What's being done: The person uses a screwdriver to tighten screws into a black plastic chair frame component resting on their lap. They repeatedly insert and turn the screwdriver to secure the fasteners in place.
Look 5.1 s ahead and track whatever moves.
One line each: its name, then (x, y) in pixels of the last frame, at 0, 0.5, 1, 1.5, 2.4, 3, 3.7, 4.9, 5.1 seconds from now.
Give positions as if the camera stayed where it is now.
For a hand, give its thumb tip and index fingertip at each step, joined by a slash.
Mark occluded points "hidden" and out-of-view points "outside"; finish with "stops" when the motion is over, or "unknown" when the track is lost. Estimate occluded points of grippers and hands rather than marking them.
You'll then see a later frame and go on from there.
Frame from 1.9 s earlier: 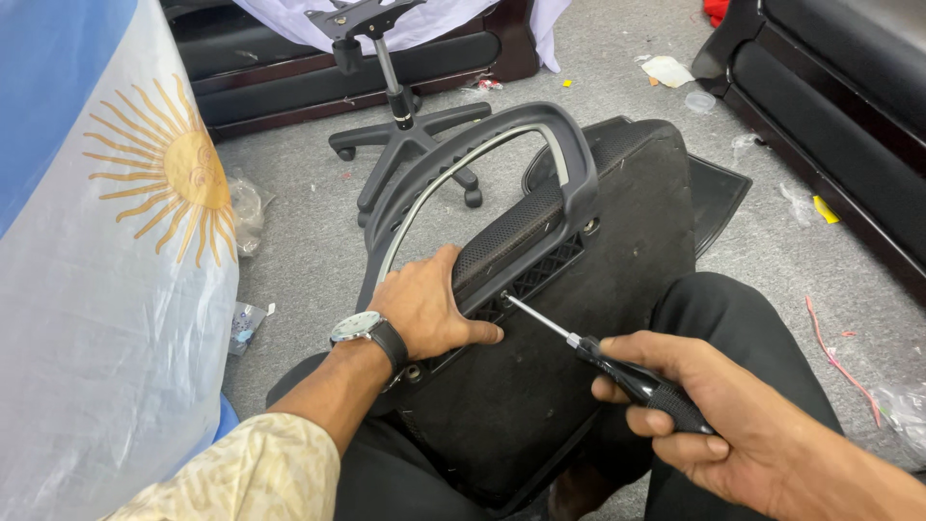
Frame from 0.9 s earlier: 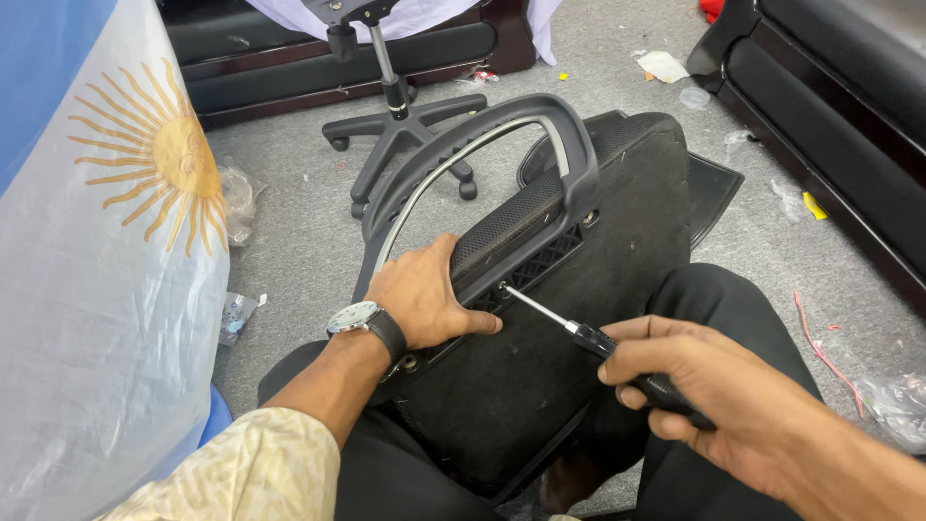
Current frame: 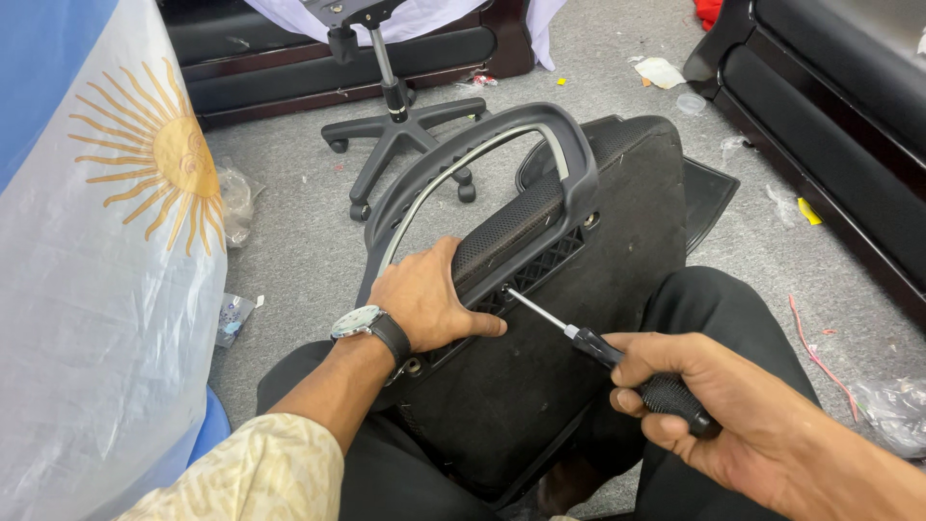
left hand: (499, 333)/(452, 253) (498, 335)/(453, 259) (491, 333)/(447, 265) (489, 335)/(442, 257) (501, 329)/(450, 272) (501, 329)/(450, 269) (503, 330)/(450, 268) (507, 326)/(454, 260) (506, 326)/(455, 261)
right hand: (620, 370)/(609, 373) (613, 389)/(608, 331) (596, 342)/(600, 369) (600, 368)/(608, 345) (600, 372)/(592, 363) (611, 342)/(611, 333) (612, 374)/(607, 331) (625, 310)/(618, 315) (625, 359)/(624, 366)

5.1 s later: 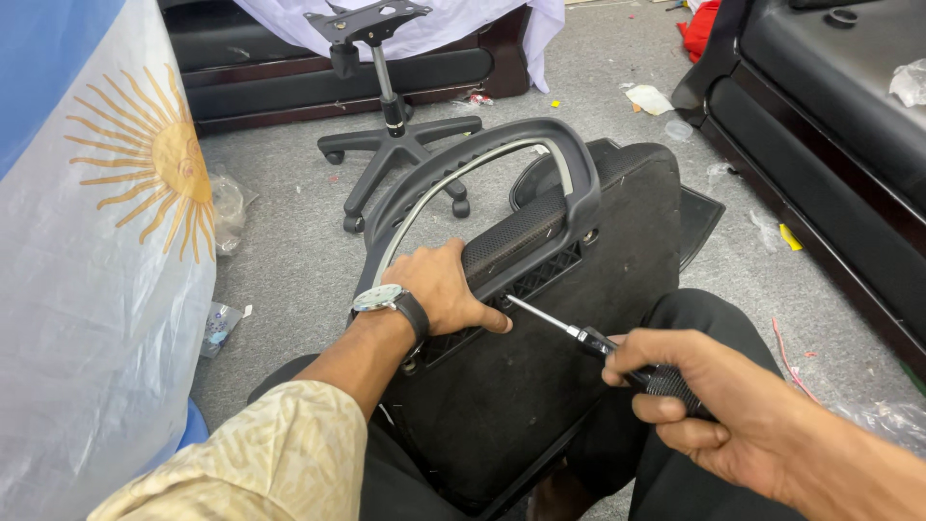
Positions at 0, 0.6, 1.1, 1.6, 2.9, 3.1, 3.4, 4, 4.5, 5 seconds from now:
black-handled screwdriver: (598, 343) (594, 343) (602, 350) (603, 352) (592, 336) (591, 332) (591, 330) (601, 347) (595, 359) (579, 347)
right hand: (619, 364)/(617, 372) (602, 364)/(610, 335) (625, 389)/(629, 353) (624, 363)/(627, 374) (606, 370)/(609, 320) (611, 374)/(609, 333) (614, 337)/(620, 332) (598, 374)/(616, 336) (602, 349)/(593, 381) (583, 376)/(599, 343)

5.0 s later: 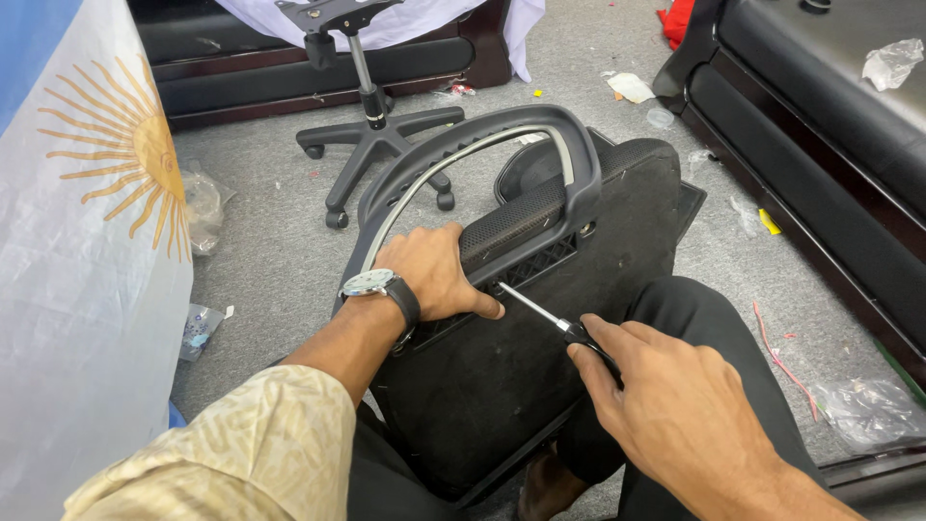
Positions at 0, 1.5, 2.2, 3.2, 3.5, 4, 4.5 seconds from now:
black-handled screwdriver: (577, 334) (566, 340) (674, 392) (624, 398) (622, 409) (641, 408) (853, 430)
black chair seat with armrests: (522, 291) (513, 299) (535, 318) (500, 327) (485, 306) (516, 289) (516, 289)
left hand: (496, 318)/(451, 254) (492, 326)/(453, 256) (519, 342)/(509, 227) (370, 411)/(333, 324) (357, 381)/(322, 298) (461, 383)/(428, 309) (882, 399)/(873, 341)
right hand: (581, 362)/(596, 330) (563, 348)/(588, 387) (663, 411)/(672, 400) (622, 432)/(622, 396) (616, 441)/(615, 411) (634, 436)/(634, 409) (856, 459)/(832, 449)

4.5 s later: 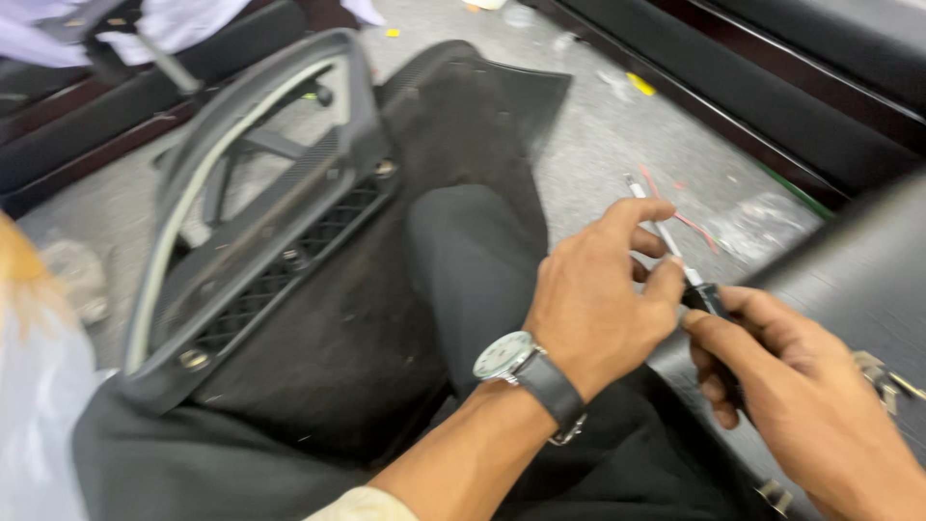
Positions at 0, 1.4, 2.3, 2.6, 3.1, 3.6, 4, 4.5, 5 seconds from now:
black-handled screwdriver: (702, 298) (906, 390) outside (911, 395) (897, 370) (903, 400) (819, 380) outside (876, 331)
brass-coloured screw: hidden hidden hidden hidden (845, 385) (858, 416) (788, 386) (876, 388) (807, 332)
left hand: (674, 265)/(665, 207) (867, 447)/(871, 366) (844, 381)/(873, 347) (823, 394)/(845, 331) (810, 374)/(829, 335) (790, 365)/(818, 334) (772, 394)/(796, 362) (776, 372)/(798, 341) (810, 334)/(830, 315)
right hand: (703, 327)/(691, 322) (865, 400)/(911, 412) (916, 416)/outside (874, 414)/(891, 402) (867, 391)/(883, 368) (874, 424)/(888, 399) (808, 401)/(841, 380) (882, 402)/(902, 390) (830, 351)/(836, 333)

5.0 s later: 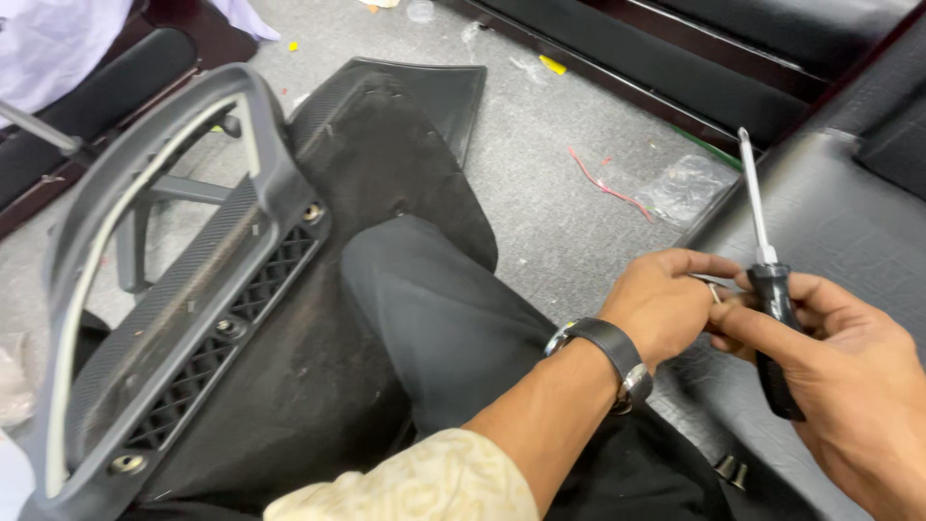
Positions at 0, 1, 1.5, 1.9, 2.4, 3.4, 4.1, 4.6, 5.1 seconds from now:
black-handled screwdriver: (771, 287) (375, 341) (312, 406) (289, 450) (160, 479) (110, 474) (141, 447) (176, 418) (173, 439)
black chair seat with armrests: (275, 316) (275, 316) (275, 316) (275, 316) (275, 316) (290, 305) (284, 296) (280, 287) (297, 284)
brass-coloured screw: (715, 295) hidden hidden hidden outside (91, 517) (109, 495) (109, 477) (106, 485)
left hand: (718, 298)/(733, 275) (338, 352)/(367, 331) (280, 428)/(293, 399) (263, 463)/(269, 439) outside/(123, 511) outside/(33, 513) outside (103, 508)/outside (141, 491)/(18, 468)
right hand: (735, 312)/(739, 292) (354, 397)/(359, 367) (295, 464)/(300, 422) (268, 516)/(278, 464) outside/(154, 490) outside/(107, 474) (115, 503)/(131, 443) (126, 477)/(154, 438) (125, 486)/(151, 461)

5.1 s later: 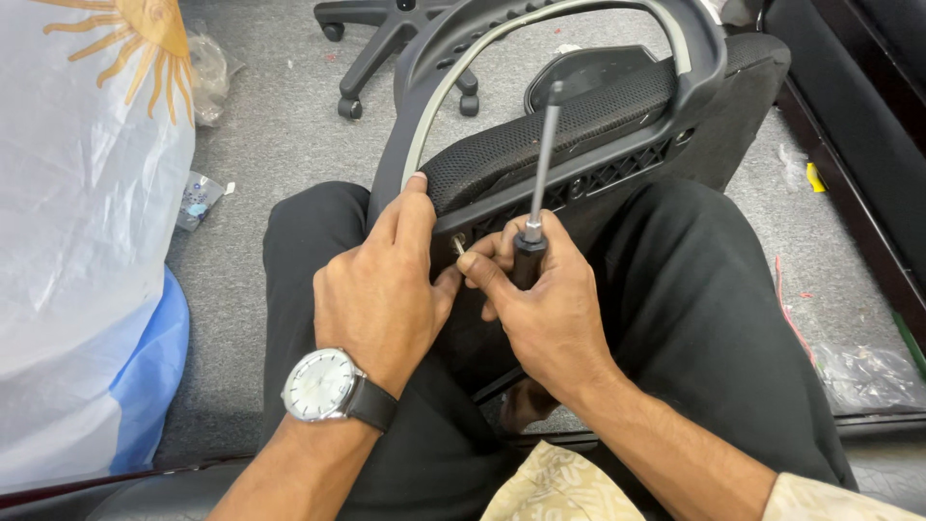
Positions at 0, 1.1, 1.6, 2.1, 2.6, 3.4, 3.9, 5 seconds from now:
black-handled screwdriver: (528, 250) (518, 256) (531, 270) (511, 261) (512, 254) (506, 241) (506, 232) (520, 235)
black chair seat with armrests: (584, 203) (586, 214) (586, 239) (591, 237) (582, 229) (580, 226) (571, 215) (573, 182)
left hand: (455, 270)/(421, 193) (436, 280)/(413, 194) (436, 272)/(399, 185) (435, 267)/(402, 189) (435, 262)/(405, 189) (441, 255)/(413, 191) (444, 250)/(410, 188) (444, 261)/(415, 201)
right hand: (470, 258)/(499, 255) (463, 253)/(467, 258) (468, 270)/(469, 267) (447, 260)/(452, 264) (449, 254)/(455, 258) (445, 246)/(452, 247) (446, 235)/(452, 239) (461, 247)/(462, 232)

